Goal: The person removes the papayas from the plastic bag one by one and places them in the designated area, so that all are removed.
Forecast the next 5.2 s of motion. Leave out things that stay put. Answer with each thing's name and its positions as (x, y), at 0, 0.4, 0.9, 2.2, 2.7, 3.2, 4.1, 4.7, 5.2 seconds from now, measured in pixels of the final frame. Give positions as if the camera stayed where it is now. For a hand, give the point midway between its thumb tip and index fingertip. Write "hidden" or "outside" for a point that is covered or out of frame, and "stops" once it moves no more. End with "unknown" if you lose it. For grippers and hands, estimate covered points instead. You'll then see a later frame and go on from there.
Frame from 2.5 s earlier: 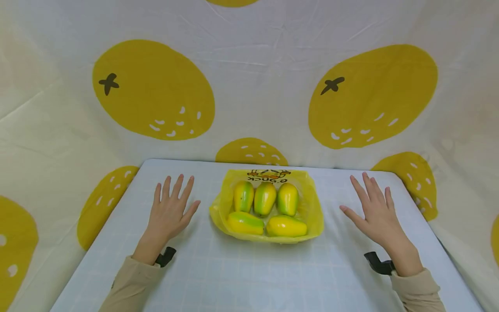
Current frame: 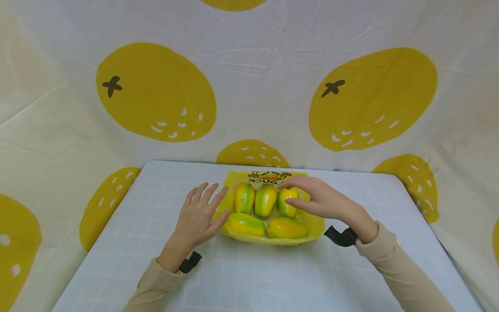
yellow-green papaya: (287, 229) (287, 229) (287, 229) (284, 230) (282, 226) (285, 215) (306, 199) (338, 183) (348, 174)
right hand: (282, 198) (275, 210) (282, 235) (281, 233) (280, 226) (282, 216) (315, 201) (346, 182) (360, 172)

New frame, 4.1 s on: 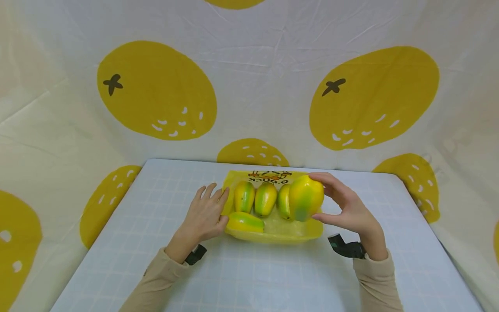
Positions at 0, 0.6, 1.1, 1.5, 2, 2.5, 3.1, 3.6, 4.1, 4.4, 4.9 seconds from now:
yellow-green papaya: (306, 198) (338, 183) (348, 174) (348, 175) (342, 184) (340, 188) (337, 188) stops
right hand: (314, 200) (346, 181) (360, 172) (357, 173) (351, 180) (347, 182) (346, 183) (344, 184) stops

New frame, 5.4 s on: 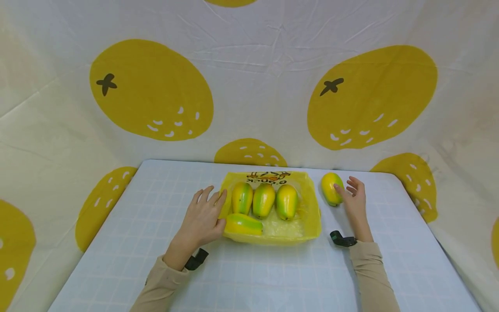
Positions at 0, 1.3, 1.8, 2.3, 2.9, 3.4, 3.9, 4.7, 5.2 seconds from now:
right hand: (346, 180) (335, 149) (299, 144) (250, 175) (235, 216) (236, 230) (238, 228) (237, 223) (239, 220)

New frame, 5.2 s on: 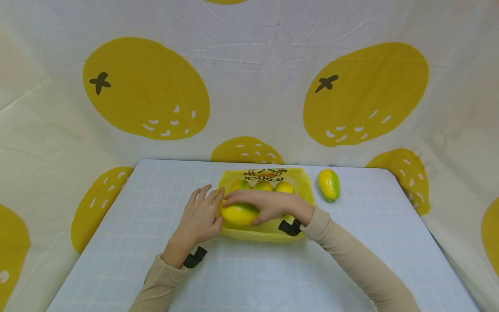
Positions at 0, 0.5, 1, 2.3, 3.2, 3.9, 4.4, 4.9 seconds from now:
yellow-green papaya: (240, 213) (247, 209) (261, 205) (333, 173) (364, 167) (357, 179) (353, 184) (351, 185)
right hand: (237, 217) (244, 214) (256, 210) (340, 175) (369, 167) (363, 176) (359, 181) (356, 182)

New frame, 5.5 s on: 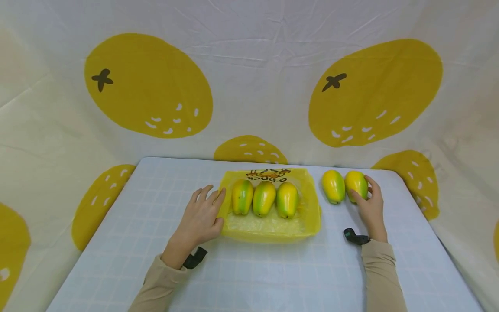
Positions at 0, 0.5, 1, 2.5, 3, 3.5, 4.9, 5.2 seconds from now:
right hand: (363, 183) (362, 184) (361, 184) (368, 175) (367, 169) (356, 168) (293, 176) (279, 184)

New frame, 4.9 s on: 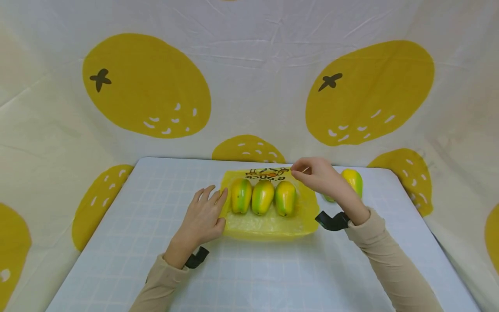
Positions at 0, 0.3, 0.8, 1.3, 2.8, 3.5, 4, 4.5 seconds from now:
yellow-green papaya: (285, 198) (285, 198) (285, 198) (285, 199) (282, 195) (286, 195) (296, 190) (313, 183)
right hand: (292, 175) (278, 182) (280, 190) (278, 196) (279, 193) (286, 193) (302, 190) (323, 187)

